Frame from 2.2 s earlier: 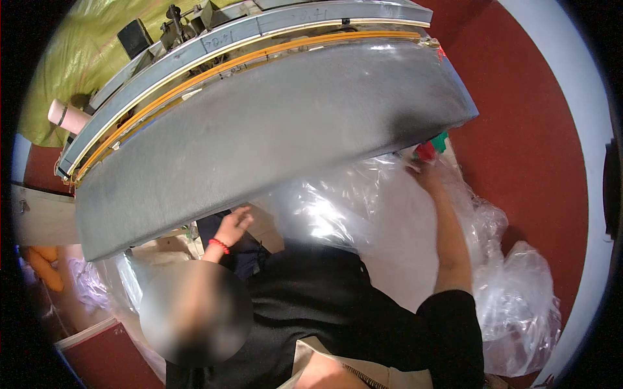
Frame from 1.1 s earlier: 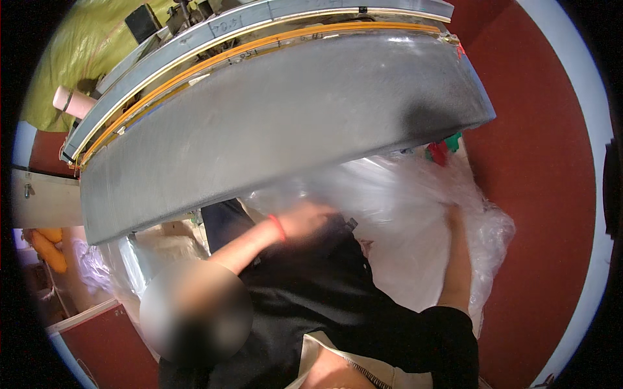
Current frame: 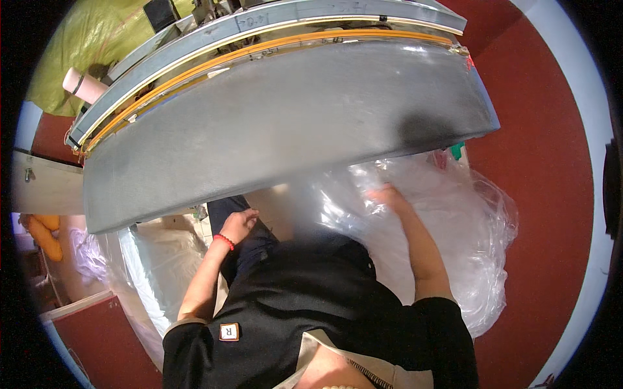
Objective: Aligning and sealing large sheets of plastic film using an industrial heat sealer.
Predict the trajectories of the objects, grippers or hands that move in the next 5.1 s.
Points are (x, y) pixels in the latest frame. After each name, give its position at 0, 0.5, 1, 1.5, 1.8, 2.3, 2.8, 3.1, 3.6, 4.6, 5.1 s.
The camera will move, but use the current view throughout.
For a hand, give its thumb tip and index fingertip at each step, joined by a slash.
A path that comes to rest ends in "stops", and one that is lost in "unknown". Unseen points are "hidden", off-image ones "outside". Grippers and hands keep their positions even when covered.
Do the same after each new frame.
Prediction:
clear plastic film sheet: (419, 219) (474, 232) (404, 227) stops
clear plastic film sheet: (146, 277) (146, 277) (146, 277) (131, 304) (135, 297) (92, 325) (95, 282) (150, 246) (203, 226) (239, 170) (261, 149)
left hand: (253, 220)/(257, 212) (214, 218)/(215, 212) (142, 261)/(136, 255) (141, 276)/(137, 270) (139, 296)/(141, 296) (82, 285)/(80, 279) (139, 194)/(132, 192) (105, 168)/(97, 164) (93, 230)/(93, 223) (126, 167)/(115, 162) (104, 178)/(94, 176)
right hand: (372, 196)/(373, 193) (558, 249)/(563, 264) (487, 96)/(501, 84) (438, 69)/(446, 52) (450, 79)/(456, 62) (364, 62)/(365, 43) (163, 229)/(150, 193) (345, 190)/(343, 184) (514, 126)/(513, 122) (479, 99)/(479, 91) (436, 82)/(446, 68)

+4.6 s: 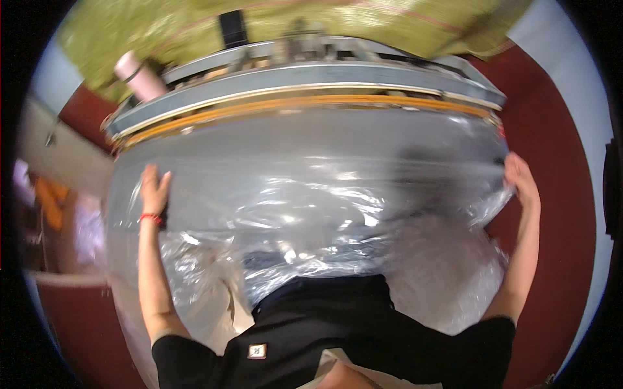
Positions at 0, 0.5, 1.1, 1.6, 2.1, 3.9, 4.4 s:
clear plastic film sheet: (311, 214) (320, 195) (310, 196) (282, 199) (260, 183) (224, 198) (133, 239)
clear plastic film sheet: hidden hidden hidden hidden (174, 336) (151, 350) (196, 317)
left hand: (168, 175)/(155, 165) (136, 175)/(126, 170) (137, 182)/(128, 171) (112, 187)/(105, 178) (177, 350)/(168, 355) (108, 347)/(108, 339) (206, 222)/(207, 192)
right hand: (507, 173)/(507, 165) (473, 153)/(482, 140) (458, 151)/(470, 134) (464, 149)/(476, 133) (469, 118)/(475, 110) (388, 114)/(385, 96) (232, 237)/(222, 203)

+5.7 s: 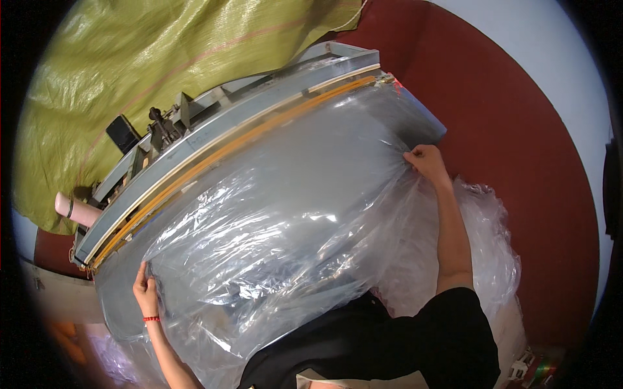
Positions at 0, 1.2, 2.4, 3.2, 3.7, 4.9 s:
clear plastic film sheet: (282, 243) (216, 291) (216, 289) (237, 240) (249, 221) (192, 282)
left hand: (151, 280)/(144, 262) (136, 340)/(138, 341) (130, 290)/(127, 293) (95, 269)/(98, 269) (101, 256)/(104, 261) (125, 281)/(127, 284)
right hand: (407, 156)/(412, 159) (361, 105)/(364, 102) (437, 104)/(439, 104) (413, 87)/(412, 88) (373, 78)/(376, 80) (339, 105)/(341, 90)

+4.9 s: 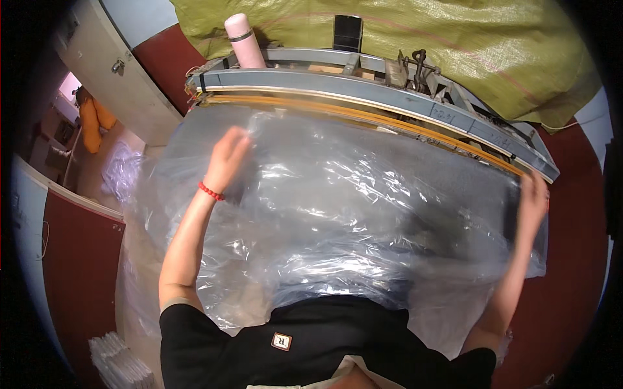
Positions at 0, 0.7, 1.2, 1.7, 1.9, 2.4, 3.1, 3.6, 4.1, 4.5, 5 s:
clear plastic film sheet: (331, 204) (320, 217) (335, 215) (346, 215) (345, 217) (320, 236) (315, 235) (321, 240) (383, 223) (395, 200) (392, 205)
left hand: (247, 140)/(245, 144) (286, 156)/(281, 153) (323, 157)/(316, 152) (353, 152)/(347, 148) (355, 156)/(353, 153) (179, 188)/(180, 190) (225, 182)/(221, 170) (230, 158)/(223, 147) (215, 116)/(217, 120) (223, 99)/(221, 105) (219, 100)/(219, 102)
right hand: (528, 189)/(534, 181) (370, 147)/(372, 147) (422, 149)/(423, 147) (432, 153)/(433, 152) (438, 153)/(439, 152) (534, 215)/(535, 215) (543, 233)/(544, 235) (562, 258)/(562, 256) (550, 213)/(549, 212) (537, 180)/(535, 184) (543, 188)/(541, 190)

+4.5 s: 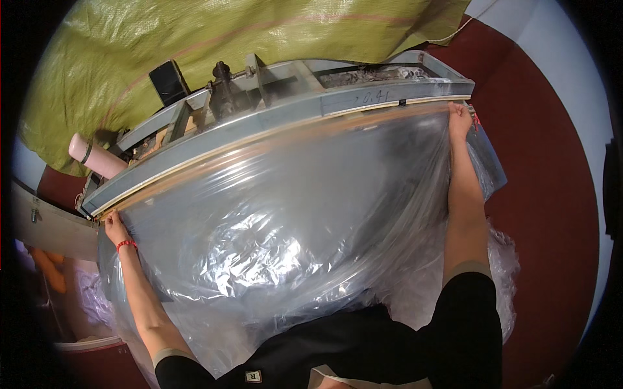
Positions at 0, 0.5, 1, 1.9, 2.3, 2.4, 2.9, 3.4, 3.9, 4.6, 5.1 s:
clear plastic film sheet: (292, 224) (289, 233) (238, 274) (246, 295) (278, 302) (276, 303) (271, 286) (331, 252) (344, 232) (278, 271) (271, 270)
left hand: (113, 209)/(115, 214) (110, 212)/(111, 213) (116, 256)/(116, 255) (214, 320)/(214, 319) (219, 346)/(220, 342) (174, 343)/(172, 340) (116, 247)/(111, 245) (139, 204)/(137, 203) (446, 205)/(441, 203) (113, 277)/(102, 261) (204, 318)/(197, 317)
right hand: (451, 102)/(452, 106) (463, 106)/(461, 109) (500, 127)/(505, 125) (369, 135)/(371, 135) (506, 150)/(506, 150) (516, 156)/(516, 157) (494, 153)/(496, 154) (489, 147)/(490, 148) stops

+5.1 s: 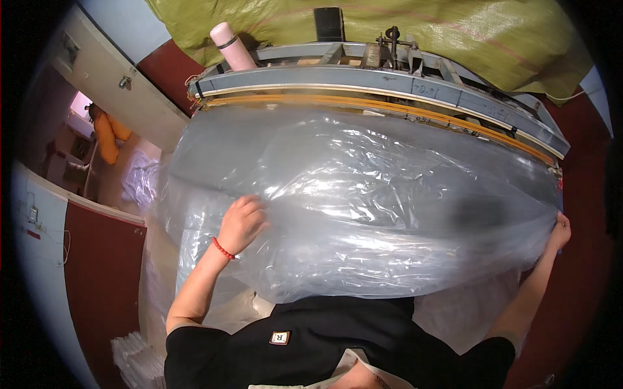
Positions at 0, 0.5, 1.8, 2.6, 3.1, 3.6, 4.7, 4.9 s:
clear plastic film sheet: (350, 214) (353, 211) (381, 204) (390, 187) (360, 203) (323, 222) (323, 211) (329, 202)
left hand: (266, 222)/(261, 218) (302, 177)/(296, 143) (241, 105)/(244, 109) (227, 98)/(233, 106) (284, 119)/(285, 127) (308, 147)/(304, 146) (235, 168)/(234, 164) (232, 149)/(219, 128)
right hand: (560, 213)/(560, 216) (562, 213)/(562, 215) (557, 183)/(556, 185) (546, 160)/(548, 162) (574, 227)/(576, 233) (344, 156)/(346, 131) (562, 208)/(562, 210) (563, 213)/(563, 220)

